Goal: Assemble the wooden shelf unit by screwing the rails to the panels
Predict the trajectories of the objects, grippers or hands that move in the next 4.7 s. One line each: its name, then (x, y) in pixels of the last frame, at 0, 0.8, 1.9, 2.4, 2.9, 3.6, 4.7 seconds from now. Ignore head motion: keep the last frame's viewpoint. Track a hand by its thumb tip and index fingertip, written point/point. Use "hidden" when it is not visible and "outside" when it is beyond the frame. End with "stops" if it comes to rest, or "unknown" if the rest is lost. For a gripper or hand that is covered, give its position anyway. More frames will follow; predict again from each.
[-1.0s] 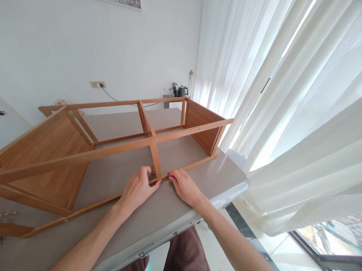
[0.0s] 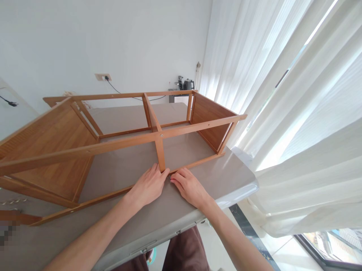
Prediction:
small metal hex key: (172, 176) (168, 180) (167, 181) stops

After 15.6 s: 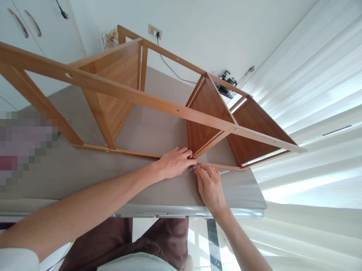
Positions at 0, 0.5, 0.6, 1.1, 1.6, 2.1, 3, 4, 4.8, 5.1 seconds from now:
small metal hex key: (195, 168) (194, 168) (193, 167) (194, 167) (194, 168) (194, 167) (192, 167) (195, 169) (201, 169) (205, 164)
left hand: (190, 164)/(191, 165) (189, 164)/(192, 165) (189, 164)/(193, 165) (188, 163)/(191, 165) (190, 164)/(192, 165) (189, 164)/(192, 165) (189, 164)/(194, 164) (189, 164)/(191, 166) (192, 165)/(190, 154) (190, 160)/(188, 154)
right hand: (199, 173)/(194, 172) (204, 173)/(194, 169) (204, 174)/(193, 168) (198, 171)/(193, 171) (204, 175)/(194, 170) (203, 173)/(194, 168) (201, 172)/(193, 169) (202, 174)/(196, 172) (205, 171)/(201, 168) (205, 169)/(212, 157)

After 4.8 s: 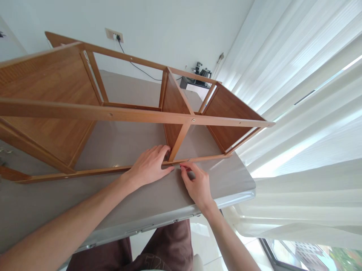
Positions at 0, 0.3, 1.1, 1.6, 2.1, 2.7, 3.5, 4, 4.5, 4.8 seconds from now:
small metal hex key: (180, 168) (183, 161) (176, 168) (173, 168) stops
right hand: (185, 169)/(181, 167) (184, 167)/(190, 152) (180, 171)/(177, 172) (176, 169)/(175, 171) (176, 169)/(176, 171) (175, 168)/(176, 172) (177, 169)/(178, 170) (178, 170)/(175, 168) (180, 171)/(175, 172) (179, 170)/(174, 171)

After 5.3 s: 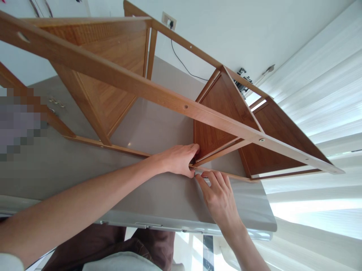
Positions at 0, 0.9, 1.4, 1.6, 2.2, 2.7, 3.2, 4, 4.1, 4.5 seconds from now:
right hand: (208, 181)/(196, 177) (208, 181)/(198, 177) (202, 178)/(197, 177) (200, 179)/(196, 180) (202, 180)/(197, 179) (208, 181)/(197, 177) (203, 180)/(196, 180) stops

